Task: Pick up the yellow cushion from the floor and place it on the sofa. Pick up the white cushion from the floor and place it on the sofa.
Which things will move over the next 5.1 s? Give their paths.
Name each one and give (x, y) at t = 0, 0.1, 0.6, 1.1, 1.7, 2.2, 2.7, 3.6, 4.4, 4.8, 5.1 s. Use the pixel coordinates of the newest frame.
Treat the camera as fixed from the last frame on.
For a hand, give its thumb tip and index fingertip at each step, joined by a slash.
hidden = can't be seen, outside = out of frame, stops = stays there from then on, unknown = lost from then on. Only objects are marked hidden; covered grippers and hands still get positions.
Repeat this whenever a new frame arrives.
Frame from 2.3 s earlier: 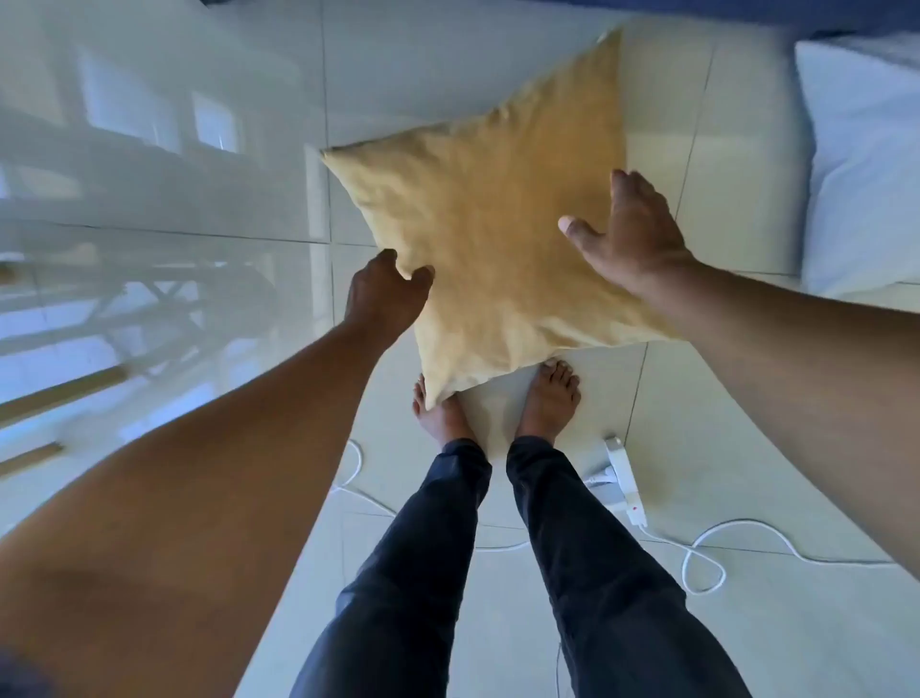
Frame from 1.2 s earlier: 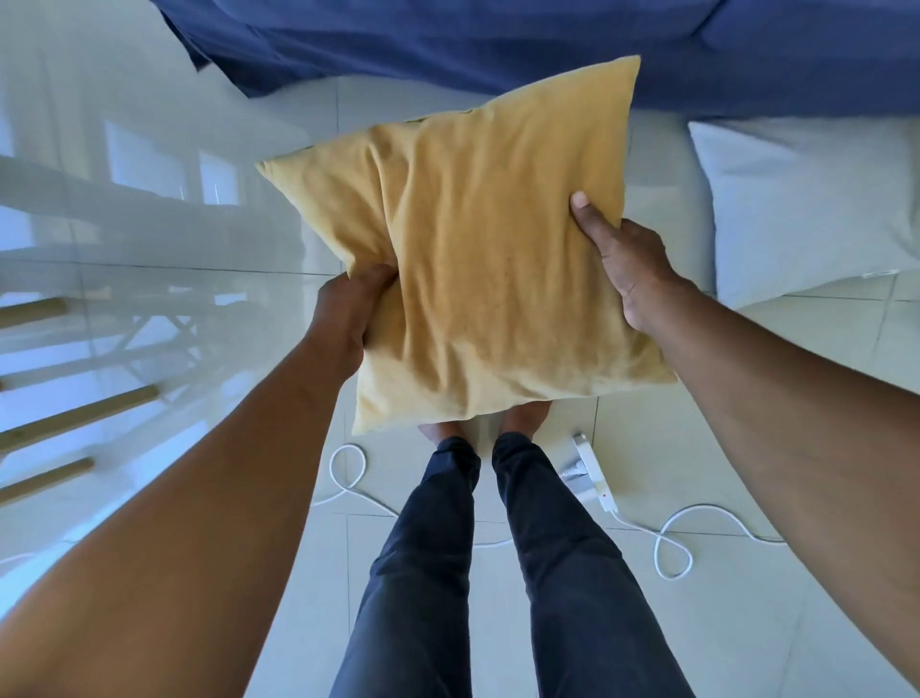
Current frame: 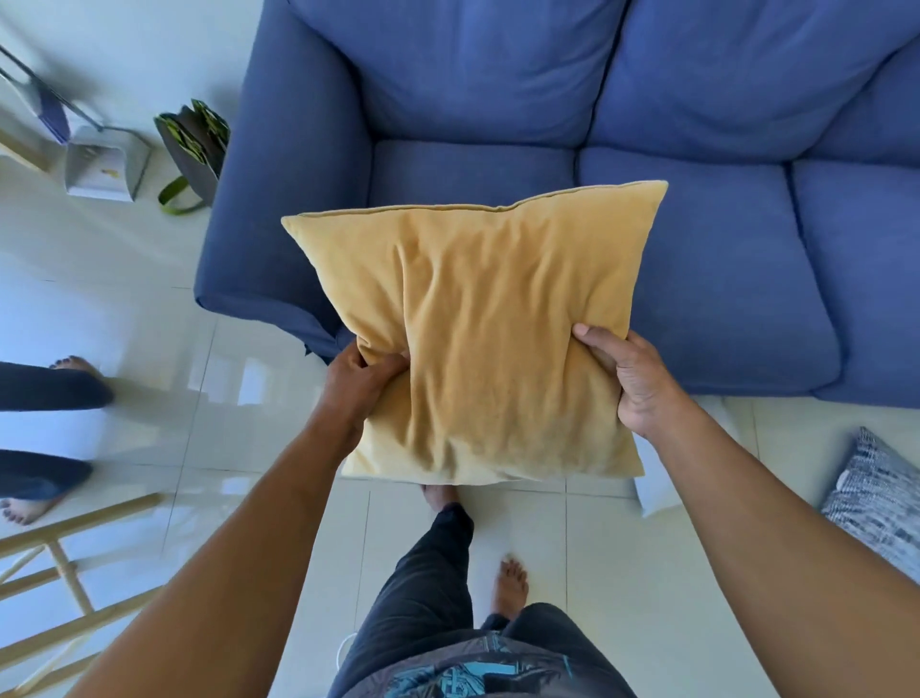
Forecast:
yellow cushion: (489, 340) (483, 325) (482, 238) (473, 174) (478, 141) (473, 130) (475, 136) (430, 146) stops
left hand: (416, 351)/(399, 336) (408, 323)/(389, 307) (409, 174)/(395, 163) (411, 96)/(397, 84) (414, 80)/(409, 77) outside outside (669, 177)/(663, 146) (865, 407)/(865, 373) (790, 426)/(783, 401) (734, 431)/(723, 413)
right hand: (571, 328)/(574, 319) (563, 300)/(567, 291) (563, 151)/(569, 154) (539, 94)/(548, 86) (518, 99)/(530, 83) outside outside (747, 216)/(798, 226) (915, 485)/outside (828, 487)/(851, 514) (762, 483)/(772, 505)

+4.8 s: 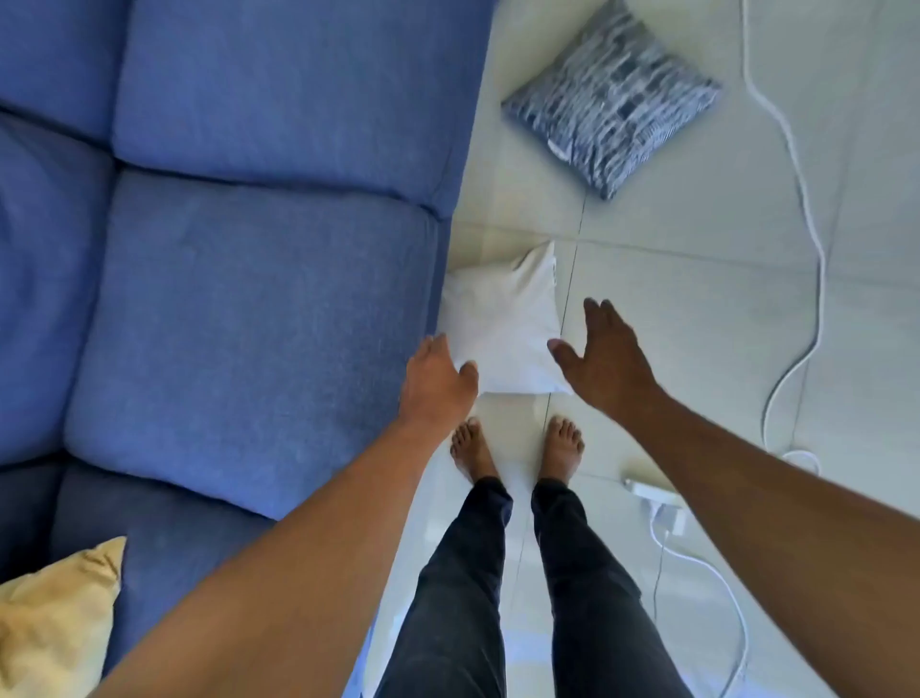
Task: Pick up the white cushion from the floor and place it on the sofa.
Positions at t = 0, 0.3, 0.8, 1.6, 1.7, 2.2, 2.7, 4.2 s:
white cushion: (500, 324) (500, 324) (497, 324) (572, 294) (574, 274) (427, 217) outside outside
left hand: (469, 358)/(438, 333) (480, 330)/(458, 325) (469, 315)/(451, 325) (512, 271)/(495, 275) (499, 242)/(487, 254) (251, 221)/(269, 231) outside outside
right hand: (554, 340)/(593, 301) (545, 319)/(572, 302) (522, 308)/(543, 312) (625, 249)/(628, 265) (648, 227)/(649, 242) (551, 107)/(549, 118) outside/(73, 104) outside

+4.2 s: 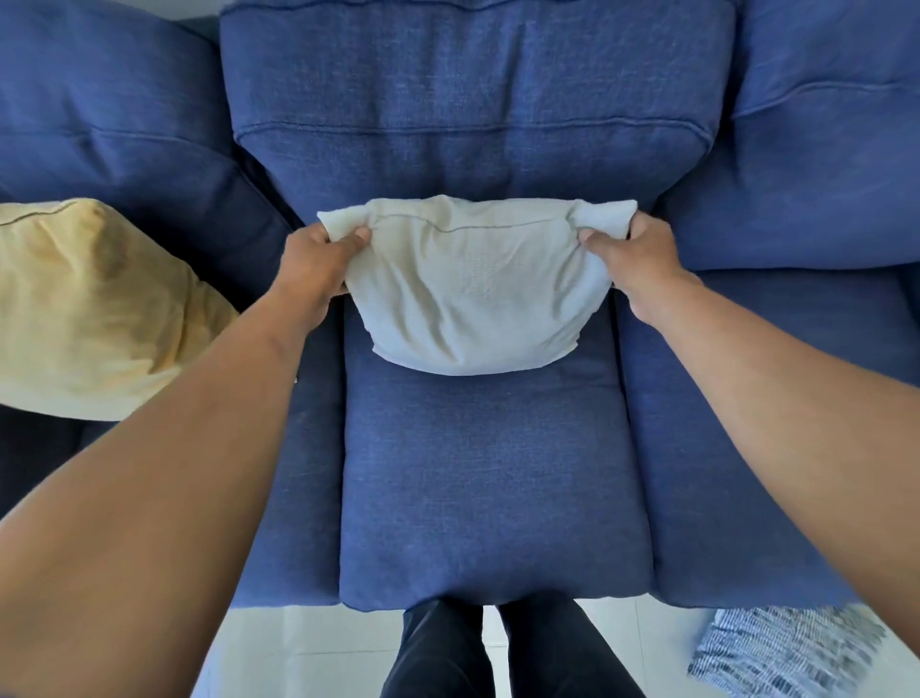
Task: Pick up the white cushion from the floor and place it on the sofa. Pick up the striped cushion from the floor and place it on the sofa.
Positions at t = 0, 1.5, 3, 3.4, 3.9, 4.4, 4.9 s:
white cushion: (477, 282) (454, 273) stops
black and white striped cushion: (788, 651) (788, 651) (788, 651) (788, 651) (807, 660) (834, 693) outside
left hand: (359, 226)/(358, 220) (622, 443)/(591, 373) outside outside (835, 630)/(830, 592) (890, 685)/(864, 654) outside
right hand: (591, 221)/(598, 216) (738, 501)/(788, 480) outside outside (810, 695)/outside outside outside

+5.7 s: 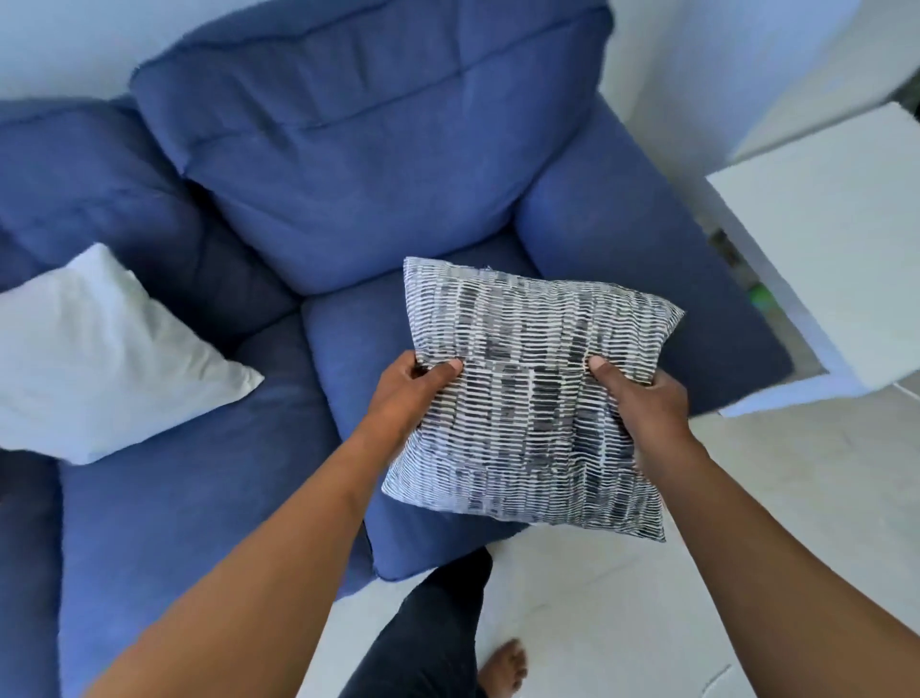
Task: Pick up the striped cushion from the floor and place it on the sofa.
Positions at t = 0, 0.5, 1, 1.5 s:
black and white striped cushion: (529, 399) (423, 277) (401, 228) (397, 210)
left hand: (456, 364)/(447, 361) (364, 289)/(344, 278) (362, 269)/(337, 260) (297, 208)/(289, 207)
right hand: (591, 358)/(603, 362) (471, 240)/(485, 230) (453, 224)/(461, 214) (471, 144)/(471, 129)

